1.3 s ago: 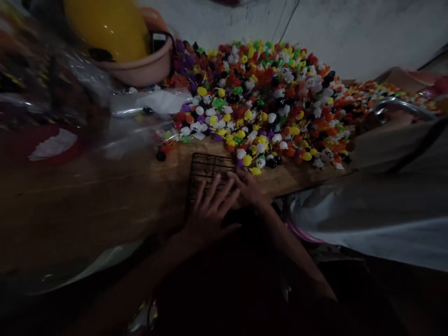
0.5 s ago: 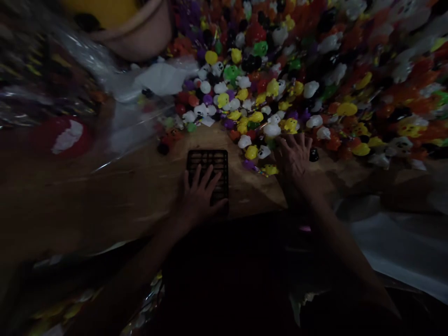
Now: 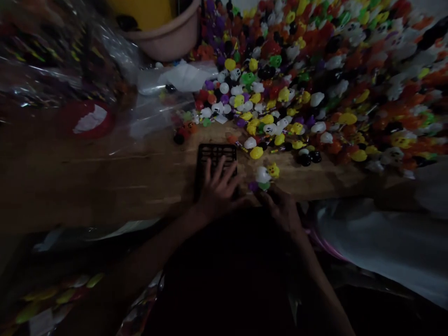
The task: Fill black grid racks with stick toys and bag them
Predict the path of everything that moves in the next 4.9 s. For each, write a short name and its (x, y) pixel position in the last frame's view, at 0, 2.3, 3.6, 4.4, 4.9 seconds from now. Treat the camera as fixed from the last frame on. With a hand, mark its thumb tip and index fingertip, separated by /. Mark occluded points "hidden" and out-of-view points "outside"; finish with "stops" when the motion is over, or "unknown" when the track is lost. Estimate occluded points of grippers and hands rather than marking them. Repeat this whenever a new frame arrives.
yellow stick toy: (273, 172) (251, 123) (194, 120) (213, 131) (206, 126)
white ghost stick toy: (262, 175) (276, 102) (235, 157) stops
purple stick toy: (253, 187) hidden (279, 163) stops
left hand: (249, 198)/(245, 174) (251, 143)/(252, 128) (207, 134)/(207, 135) (211, 139)/(210, 137) (208, 140)/(209, 139)
right hand: (266, 188)/(262, 185) (248, 130)/(249, 139) (225, 173)/(227, 176) stops

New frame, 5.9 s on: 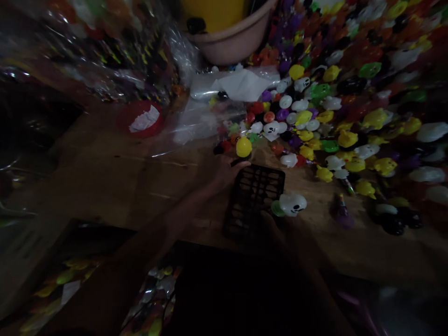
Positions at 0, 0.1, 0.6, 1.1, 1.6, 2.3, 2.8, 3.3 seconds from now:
black grid rack: (255, 201) (256, 200) (254, 205) (280, 220) (276, 221) stops
yellow stick toy: (244, 147) (245, 147) (244, 149) (273, 162) (276, 170) (269, 161) (271, 167) (273, 164)
white ghost stick toy: (292, 204) (294, 205) (300, 199) (312, 190) (314, 178) (323, 184) (299, 172) (288, 170)
left hand: (249, 161)/(248, 160) (249, 162)/(247, 162) (250, 167)/(249, 165) (271, 182)/(270, 180) (267, 182)/(268, 180) (268, 181)/(269, 179) (262, 180)/(267, 175) (268, 181)/(270, 172)
right hand: (264, 212)/(262, 214) (264, 212)/(263, 215) (270, 209)/(265, 209) (295, 197)/(294, 198) (288, 185)/(290, 186) (293, 188)/(293, 189) (275, 181)/(273, 182) (270, 182)/(272, 179)

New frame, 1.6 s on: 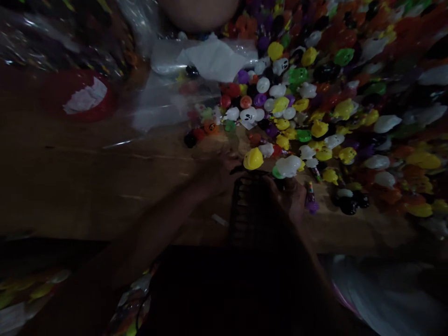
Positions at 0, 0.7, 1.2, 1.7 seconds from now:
yellow stick toy: (253, 160) (247, 150) (248, 156) (251, 153)
white ghost stick toy: (289, 167) (296, 173) (275, 162) (265, 160)
left hand: (245, 173)/(246, 171) (246, 172)/(247, 169) (240, 171)/(245, 164) (246, 171)/(248, 162)
right hand: (265, 175)/(267, 175) (269, 178)/(269, 179) (252, 172)/(251, 172) (246, 173)/(250, 169)

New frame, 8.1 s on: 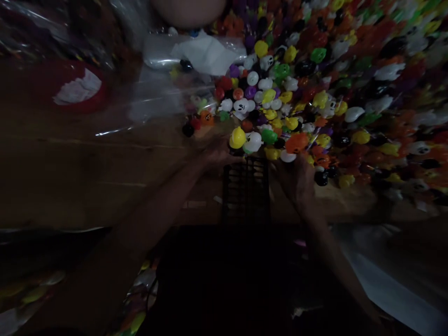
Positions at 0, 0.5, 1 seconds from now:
orange pumpkin stick toy: (297, 143) (283, 149) (280, 149)
right hand: (277, 156)/(284, 159) (255, 154)/(257, 157) (255, 156)/(258, 162)

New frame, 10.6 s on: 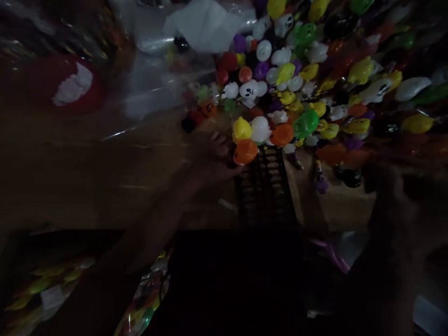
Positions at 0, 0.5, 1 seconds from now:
orange pumpkin stick toy: hidden (277, 171) (288, 164)

